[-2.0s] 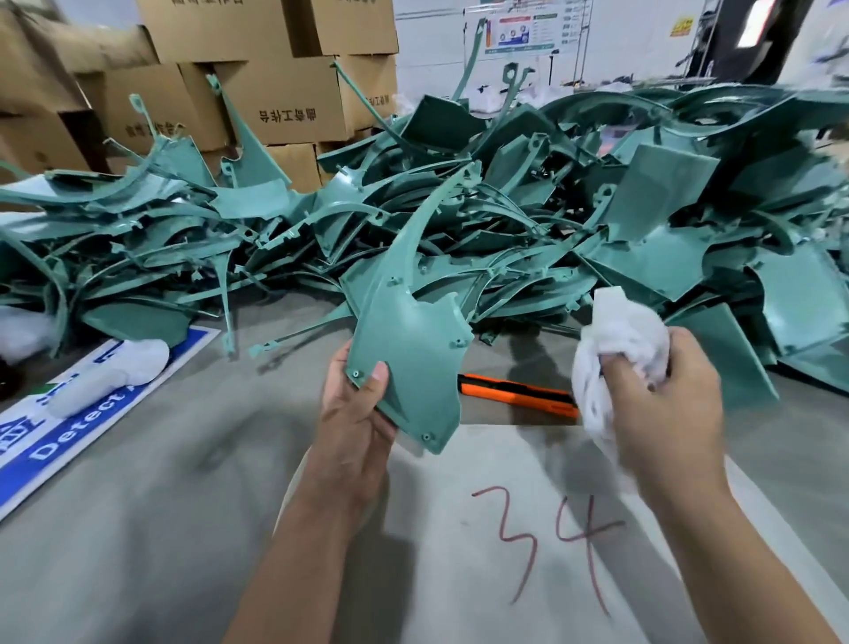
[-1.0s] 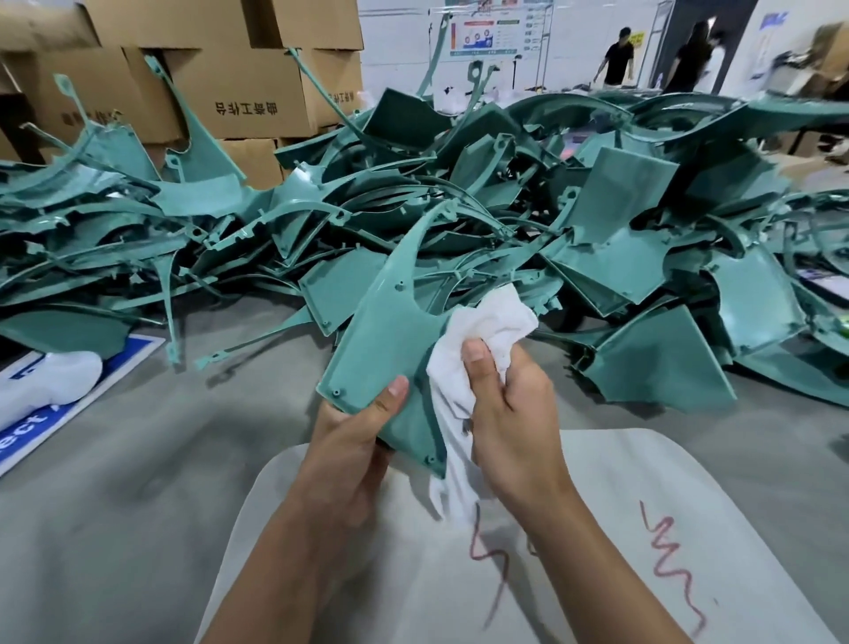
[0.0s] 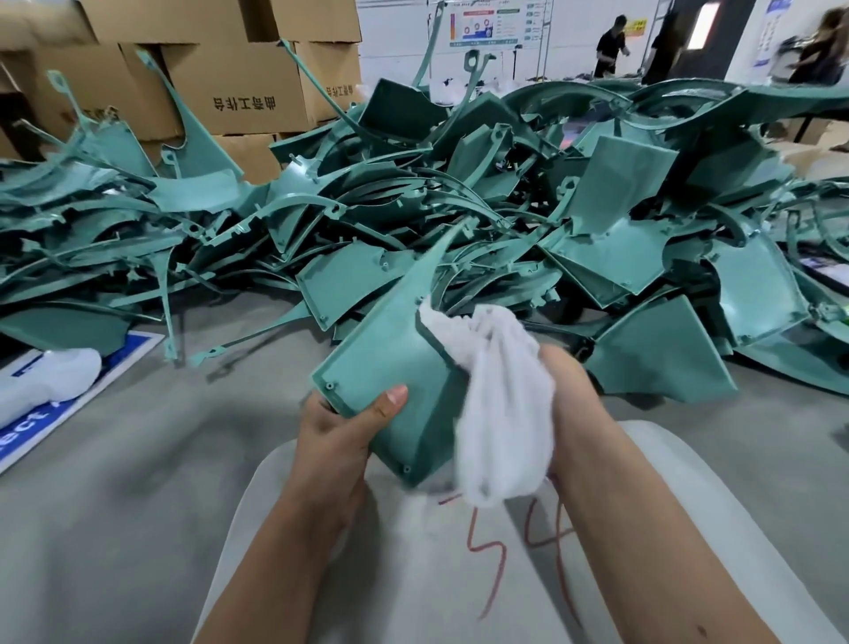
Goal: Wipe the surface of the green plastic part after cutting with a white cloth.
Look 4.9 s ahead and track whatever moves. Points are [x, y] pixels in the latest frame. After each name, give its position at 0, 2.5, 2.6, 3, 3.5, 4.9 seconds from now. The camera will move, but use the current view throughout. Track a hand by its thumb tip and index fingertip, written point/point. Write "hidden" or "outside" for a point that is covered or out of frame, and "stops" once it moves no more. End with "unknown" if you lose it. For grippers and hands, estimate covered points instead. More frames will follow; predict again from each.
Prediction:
green plastic part: [395, 365] [460, 388] [463, 400] [377, 369] [451, 441] [323, 326]
white cloth: [501, 392] hidden [586, 362] [654, 354] [607, 372] [588, 324]
left hand: [406, 389]/[390, 353] [439, 400]/[437, 375] [441, 409]/[440, 377] [365, 373]/[363, 347] [445, 427]/[443, 392] [303, 361]/[330, 348]

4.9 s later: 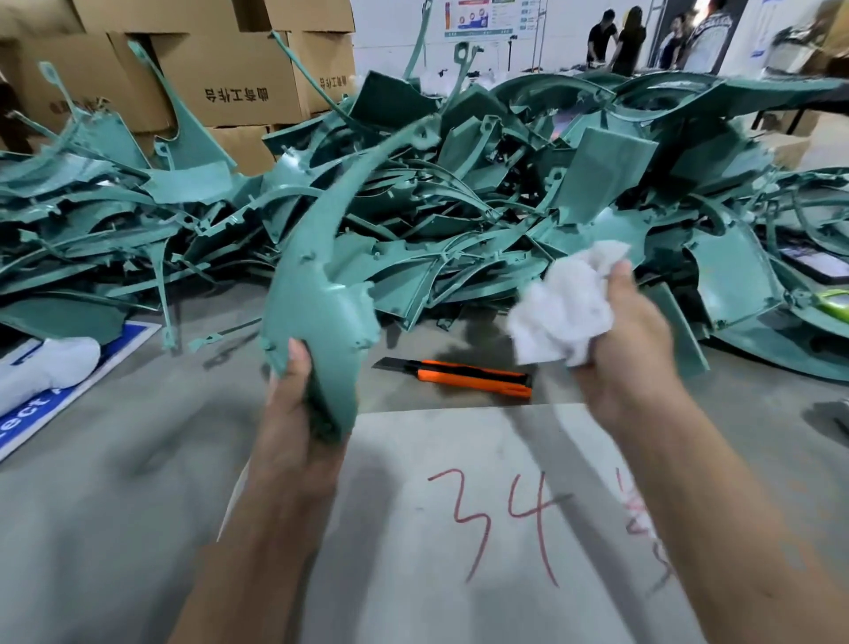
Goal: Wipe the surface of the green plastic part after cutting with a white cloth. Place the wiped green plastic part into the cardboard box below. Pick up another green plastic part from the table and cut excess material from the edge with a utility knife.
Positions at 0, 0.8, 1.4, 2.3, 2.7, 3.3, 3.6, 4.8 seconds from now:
green plastic part: [316, 312] [335, 364] [392, 384] [189, 569] outside outside hidden hidden
white cloth: [568, 308] [368, 344] [422, 324] [608, 382] stops
left hand: [296, 344]/[323, 334] [299, 348]/[350, 349] [374, 365]/[364, 391] [171, 524]/[188, 511] outside unknown
right hand: [612, 258]/[561, 285] [371, 318]/[381, 346] [444, 281]/[444, 346] [149, 492]/[138, 486] outside outside outside [511, 354]/[496, 329]

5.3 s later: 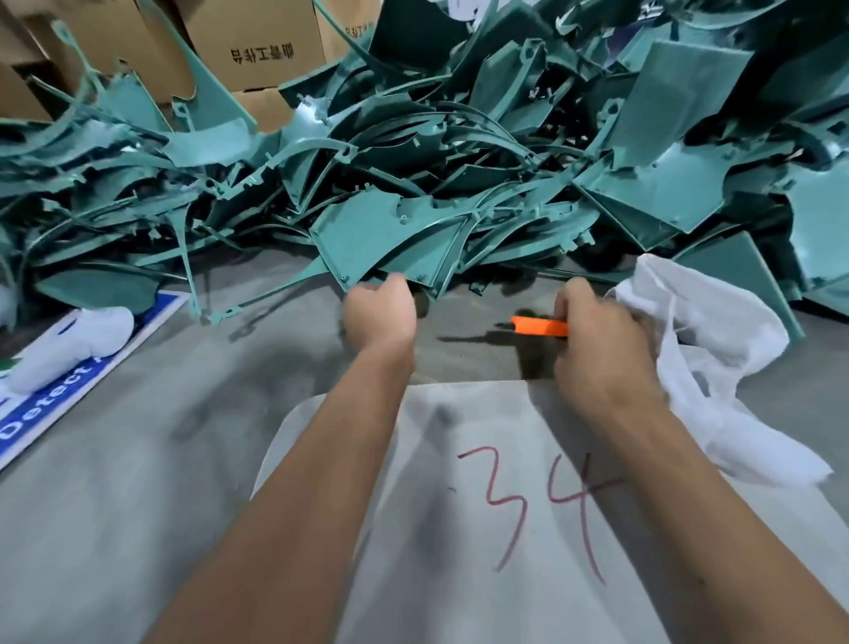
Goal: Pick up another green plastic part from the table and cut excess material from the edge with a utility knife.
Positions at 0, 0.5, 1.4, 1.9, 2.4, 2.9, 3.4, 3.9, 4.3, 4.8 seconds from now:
orange and black utility knife: [544, 327] [491, 292] [498, 300] [504, 301] [494, 294] [486, 308] [475, 317] [473, 324] [522, 286] [444, 360]
green plastic part: [361, 230] [364, 222] [402, 309] [428, 361] [407, 340] [393, 325] [393, 329] [394, 331] [403, 328] [360, 323]
left hand: [395, 282]/[395, 293] [361, 267]/[348, 260] [379, 329]/[379, 308] [421, 363]/[427, 345] [388, 353]/[401, 331] [377, 339]/[382, 319] [377, 341]/[384, 325] [379, 342]/[385, 324] [381, 344]/[386, 320] [353, 343]/[353, 337]
right hand: [578, 353]/[564, 320] [484, 298]/[483, 281] [450, 337]/[477, 322] [482, 352]/[479, 340] [496, 304]/[511, 341] [486, 317]/[507, 346] [475, 319]/[499, 357] [469, 329]/[489, 362] [517, 295]/[542, 340] [442, 362]/[466, 389]

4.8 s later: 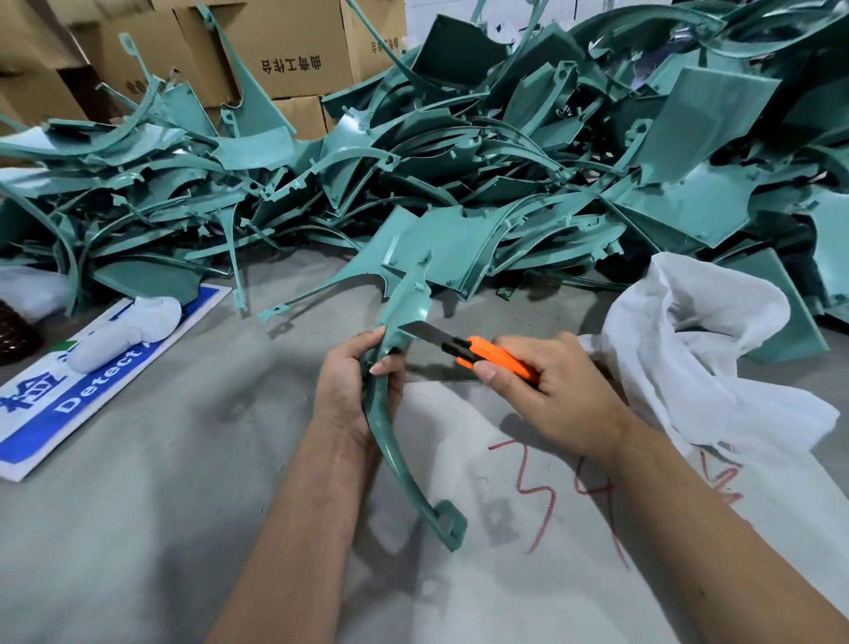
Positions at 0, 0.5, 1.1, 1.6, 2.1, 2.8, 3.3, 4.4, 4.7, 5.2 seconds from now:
orange and black utility knife: [484, 355] [495, 325] [484, 333] [492, 329] [482, 332] [494, 338] [502, 315] [490, 323] [500, 319] [460, 322]
green plastic part: [402, 319] [420, 323] [422, 327] [420, 329] [420, 331] [423, 327] [440, 322] [440, 327] [451, 338] [427, 318]
left hand: [394, 338]/[394, 332] [414, 337]/[433, 322] [422, 333]/[438, 320] [422, 335]/[442, 323] [420, 332]/[427, 333] [427, 339]/[428, 335] [432, 329]/[455, 325] [452, 341]/[453, 325] [440, 342]/[433, 306] [431, 325]/[420, 293]
right hand: [480, 357]/[500, 384] [490, 331]/[512, 362] [478, 341]/[498, 364] [491, 333]/[512, 361] [481, 342]/[508, 363] [488, 341]/[510, 364] [498, 324]/[522, 347] [487, 331]/[519, 357] [500, 322]/[530, 352] [464, 343]/[459, 282]

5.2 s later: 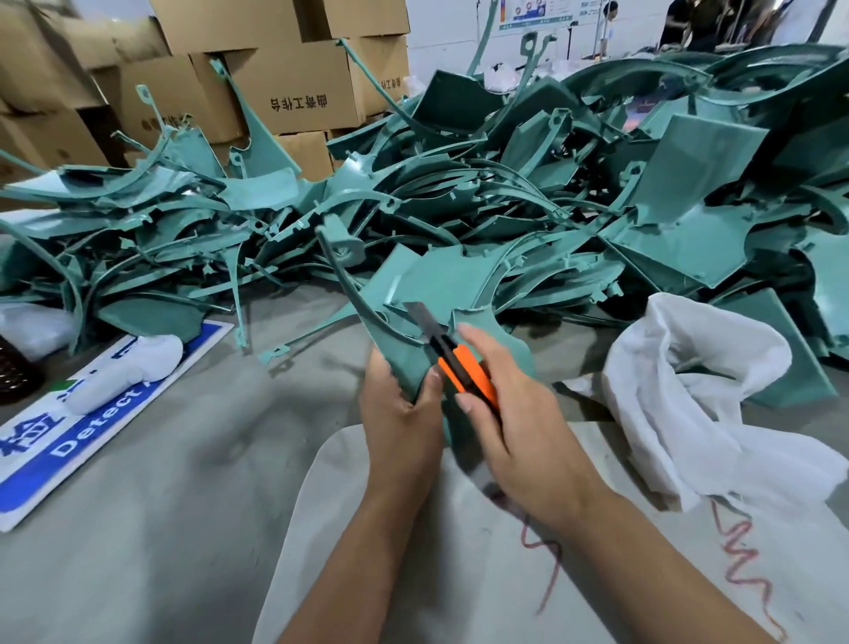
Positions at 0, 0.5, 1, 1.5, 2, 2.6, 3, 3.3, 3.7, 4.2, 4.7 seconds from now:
orange and black utility knife: [460, 368] [460, 366] [495, 352] [514, 375] [503, 395] [573, 331] [492, 402] [510, 385] [570, 330] [578, 322] [577, 320]
green plastic part: [427, 361] [433, 353] [444, 367] [433, 461] [442, 478] [442, 493] [447, 480] [447, 483] [443, 495] [440, 503] [416, 389]
left hand: [431, 368]/[420, 337] [439, 376]/[419, 337] [426, 367]/[423, 331] [422, 386]/[445, 386] [433, 402]/[417, 433] [443, 411]/[461, 428] [429, 406]/[430, 432] [435, 404]/[410, 431] [443, 409]/[427, 434] [445, 418]/[448, 442] [385, 373]/[390, 364]
right hand: [464, 389]/[458, 328] [470, 387]/[464, 326] [502, 369]/[501, 311] [513, 377]/[505, 354] [501, 394]/[496, 372] [578, 331]/[583, 316] [492, 408]/[486, 390] [512, 389]/[508, 373] [573, 334]/[581, 316] [578, 325]/[589, 305] [581, 323]/[577, 315]

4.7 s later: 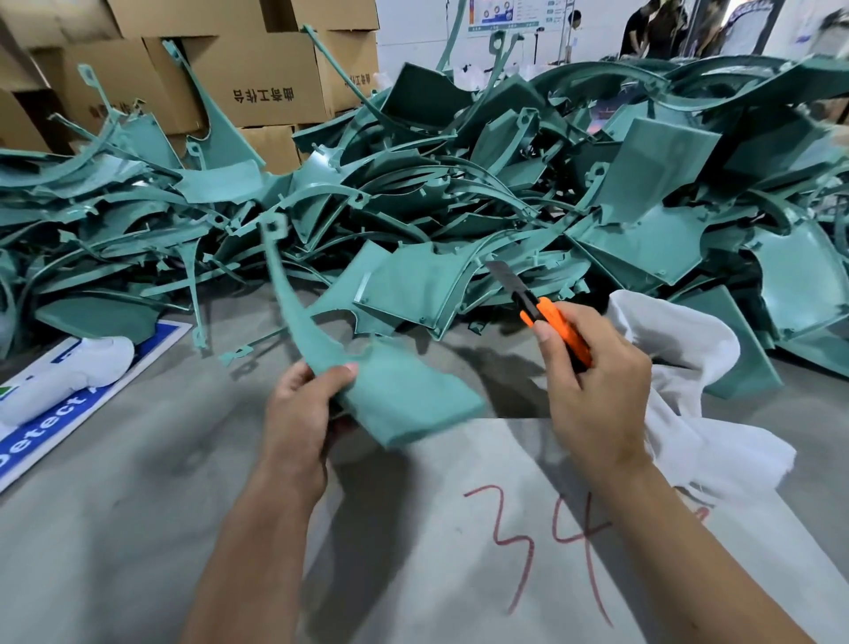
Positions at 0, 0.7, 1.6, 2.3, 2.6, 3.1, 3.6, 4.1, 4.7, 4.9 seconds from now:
orange and black utility knife: [547, 316] [510, 365] [585, 320] [497, 362] [493, 357] [480, 369] [531, 333] [597, 314] [531, 334] [503, 352]
green plastic part: [387, 388] [424, 335] [481, 346] [394, 326] [359, 347] [387, 379] [409, 413] [410, 431] [409, 408] [406, 401]
left hand: [355, 372]/[360, 363] [267, 334]/[307, 358] [328, 344]/[346, 327] [360, 349]/[379, 334] [322, 341]/[359, 361] [346, 341]/[352, 390] [368, 361]/[346, 402] [370, 367]/[350, 408] [360, 358]/[331, 398] [352, 353]/[329, 396]
right hand: [551, 319]/[547, 311] [472, 359]/[490, 385] [541, 321]/[550, 343] [450, 381]/[480, 397] [499, 345]/[494, 380] [472, 369]/[505, 392] [518, 328]/[540, 367] [590, 304]/[605, 358] [524, 327]/[543, 372] [498, 346]/[522, 384]

